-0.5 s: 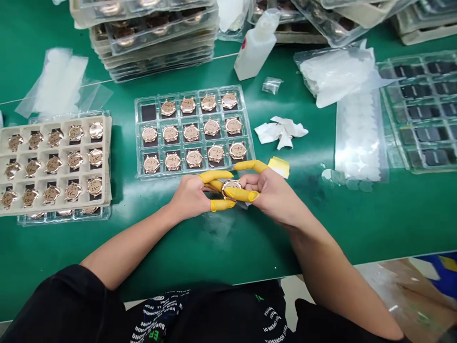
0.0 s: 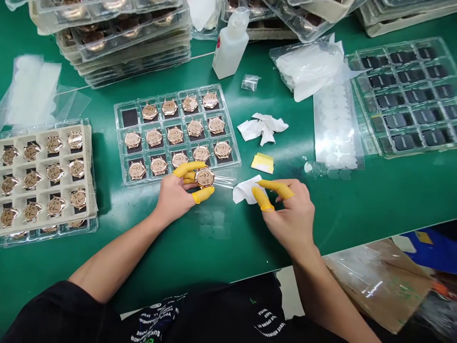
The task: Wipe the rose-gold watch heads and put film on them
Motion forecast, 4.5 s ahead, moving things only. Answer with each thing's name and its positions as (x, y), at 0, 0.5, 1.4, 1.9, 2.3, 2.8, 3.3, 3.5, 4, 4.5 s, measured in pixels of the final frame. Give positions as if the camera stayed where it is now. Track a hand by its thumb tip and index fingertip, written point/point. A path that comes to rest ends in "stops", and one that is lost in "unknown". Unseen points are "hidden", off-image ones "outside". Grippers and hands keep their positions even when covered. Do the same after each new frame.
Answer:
rose-gold watch head: (204, 177) (207, 180) (208, 180) (207, 181) (208, 185) (208, 185) (207, 184) (209, 185) (218, 199) (218, 200)
small white wiping cloth: (247, 190) (247, 195) (263, 189) (214, 176) (218, 184) (215, 185) (216, 185) (227, 170) (236, 182) (236, 182)
clear sheet of round films: (216, 210) (214, 213) (215, 214) (212, 217) (213, 219) (213, 220) (214, 219) (217, 216) (229, 221) (229, 223)
left hand: (215, 192)/(205, 167) (216, 195)/(208, 170) (215, 195)/(210, 171) (213, 197)/(211, 174) (215, 199)/(211, 176) (215, 199)/(212, 176) (214, 200)/(211, 176) (217, 200)/(211, 176) (220, 207)/(224, 190) (222, 211)/(223, 191)
right hand: (260, 190)/(259, 184) (240, 192)/(245, 186) (256, 189)/(262, 186) (211, 178)/(214, 180) (214, 184)/(217, 186) (210, 183)/(213, 186) (209, 183)/(211, 185) (225, 173)/(226, 175) (226, 190)/(223, 188) (227, 179)/(227, 181)

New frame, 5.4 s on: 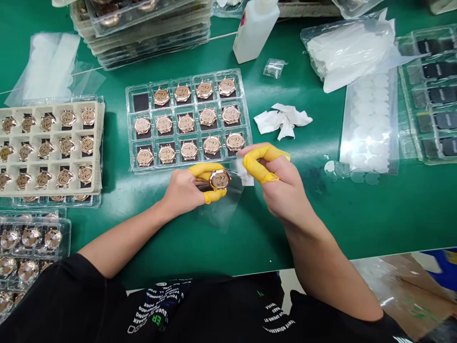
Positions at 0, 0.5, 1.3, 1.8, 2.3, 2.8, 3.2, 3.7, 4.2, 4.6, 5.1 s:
rose-gold watch head: (219, 179) (217, 176) (216, 176) (217, 175) (215, 177) (217, 175) (217, 177) (218, 179) (138, 107) stops
rose-gold watch head: (161, 96) (161, 96) (161, 96) (161, 96) (161, 96) (161, 96) (161, 96) (161, 96) (162, 102) (162, 106) (203, 142)
yellow and white pad: (279, 157) (279, 157) (279, 157) (276, 163) (232, 179) (223, 185) (283, 190) hidden hidden hidden (277, 170)
clear sheet of round films: (223, 206) (219, 207) (219, 208) (220, 204) (215, 209) (212, 213) (219, 207) (214, 213) (209, 207) (208, 208) (213, 206)
right hand: (242, 164)/(239, 164) (221, 176)/(227, 179) (217, 172)/(224, 177) (282, 171)/(284, 158) (226, 185)/(227, 179) (227, 187)/(225, 192) (261, 193)/(256, 181) (218, 173)/(223, 158) (144, 97)/(147, 93) (163, 111)/(166, 104) (190, 133)/(201, 113)

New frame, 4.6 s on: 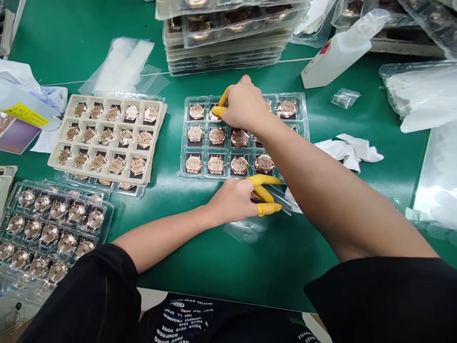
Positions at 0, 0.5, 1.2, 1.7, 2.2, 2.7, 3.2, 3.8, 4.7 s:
rose-gold watch head: (217, 111) (277, 156) (268, 187) (270, 191) (268, 190) (268, 190) (267, 191) (270, 191) (272, 194)
small white wiping cloth: (293, 200) (293, 200) (293, 200) (310, 199) (282, 193) (289, 187) (277, 190) (432, 64) (392, 17)
clear sheet of round films: (251, 224) (261, 224) (273, 214) (268, 221) (262, 226) (263, 223) (264, 226) (265, 223) (268, 217)
left hand: (279, 210)/(280, 189) (285, 209)/(277, 182) (276, 204)/(269, 177) (274, 207)/(271, 182) (272, 207)/(273, 182) (274, 207)/(273, 182) (275, 209)/(273, 183) (274, 208)/(273, 185) (273, 208)/(278, 187)
right hand: (215, 116)/(220, 110) (266, 144)/(276, 126) (320, 185)/(321, 185) (304, 192)/(305, 190) (282, 193)/(278, 188) (284, 188)/(283, 186) (281, 188)/(279, 189) (409, 55)/(408, 56) (380, 18)/(393, 11)

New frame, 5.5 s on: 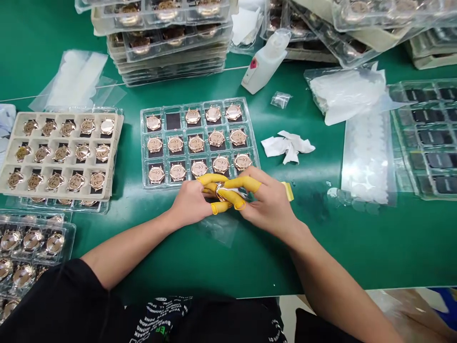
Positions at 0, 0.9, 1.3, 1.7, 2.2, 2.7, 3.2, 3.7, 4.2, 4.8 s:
rose-gold watch head: (222, 191) (224, 191) (221, 193) (225, 194) (231, 204) (228, 198) (226, 192) stops
small white wiping cloth: (227, 191) (240, 188) (227, 192) (260, 185) (253, 193) stops
clear sheet of round films: (221, 226) (224, 224) (221, 227) (229, 219) (237, 226) (233, 226) (228, 225) (227, 228) (228, 228) (229, 223)
left hand: (230, 206)/(229, 182) (230, 207)/(229, 184) (229, 209)/(228, 184) (231, 208)/(229, 185) (235, 217)/(236, 196) (231, 211)/(232, 190) (232, 208)/(229, 184) stops
right hand: (231, 190)/(229, 191) (231, 187)/(232, 188) (228, 191)/(229, 192) (250, 180)/(250, 179) (251, 198)/(247, 186) (250, 198)/(247, 199) (252, 196)/(253, 194) (229, 193)/(232, 193) (229, 193)/(232, 192) (275, 198)/(289, 194)

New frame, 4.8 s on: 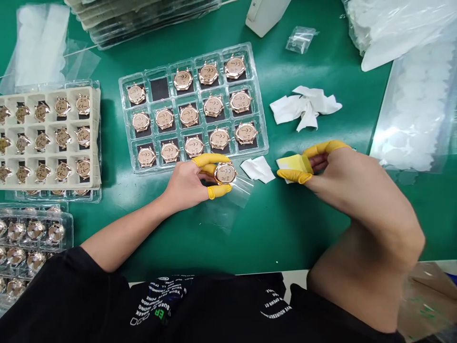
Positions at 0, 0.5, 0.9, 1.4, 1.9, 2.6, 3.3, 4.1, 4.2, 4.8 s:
rose-gold watch head: (225, 173) (225, 173) (224, 173) (223, 173) (225, 174) (225, 172) (173, 78) (157, 89) stops
rose-gold watch head: (183, 79) (183, 79) (183, 79) (183, 79) (183, 79) (183, 79) (183, 79) (182, 79) (189, 78) (228, 180)
yellow and white pad: (293, 168) (248, 208) (270, 160) (238, 183) (250, 174) (298, 171) (290, 169) stops
clear sheet of round films: (227, 205) (225, 206) (227, 206) (223, 213) (224, 212) (224, 208) (214, 210) (214, 210) (213, 211) (225, 213)
left hand: (230, 190)/(229, 163) (229, 190)/(229, 163) (230, 190)/(229, 164) (226, 189)/(228, 165) (229, 191)/(229, 166) (229, 189)/(228, 162) (232, 190)/(235, 169) stops
right hand: (282, 173)/(299, 167) (240, 196)/(246, 203) (263, 171)/(260, 154) (237, 181)/(232, 177) (248, 179)/(239, 179) (290, 164)/(296, 139) (176, 90)/(180, 78) (174, 76)/(196, 79) (183, 81)/(198, 71) (229, 181)/(240, 168)

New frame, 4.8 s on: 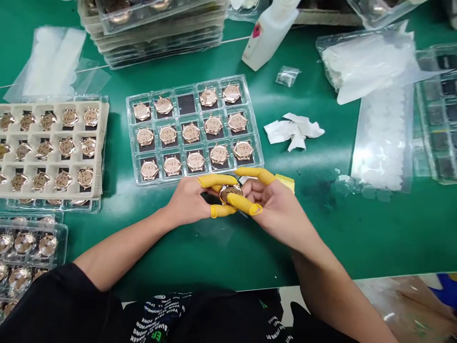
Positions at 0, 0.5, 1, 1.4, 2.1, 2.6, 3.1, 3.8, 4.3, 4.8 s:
rose-gold watch head: (230, 194) (225, 186) (223, 186) (223, 186) (222, 183) (232, 200) (230, 202) (234, 201) (232, 200) (230, 199)
small white wiping cloth: (256, 185) (258, 185) (235, 181) (232, 193) (244, 173) (267, 188) stops
clear sheet of round films: (227, 227) (228, 216) (225, 221) (222, 222) (226, 216) (238, 223) (239, 224) (240, 226) (239, 222) (238, 222)
left hand: (233, 209)/(235, 183) (230, 201)/(229, 174) (228, 202)/(230, 175) (227, 201)/(229, 176) (229, 200)/(226, 174) (234, 209)/(239, 188) (230, 214)/(232, 192) (235, 211)/(239, 190) (235, 212)/(238, 188) (232, 211)/(235, 187)
right hand: (231, 195)/(241, 183) (253, 181)/(258, 175) (234, 181)/(234, 182) (228, 185)/(232, 184) (239, 173)/(242, 174) (246, 191)/(240, 189) (255, 186)/(241, 181) (246, 177)/(242, 180) (244, 177)/(244, 179) (267, 169)/(265, 170)

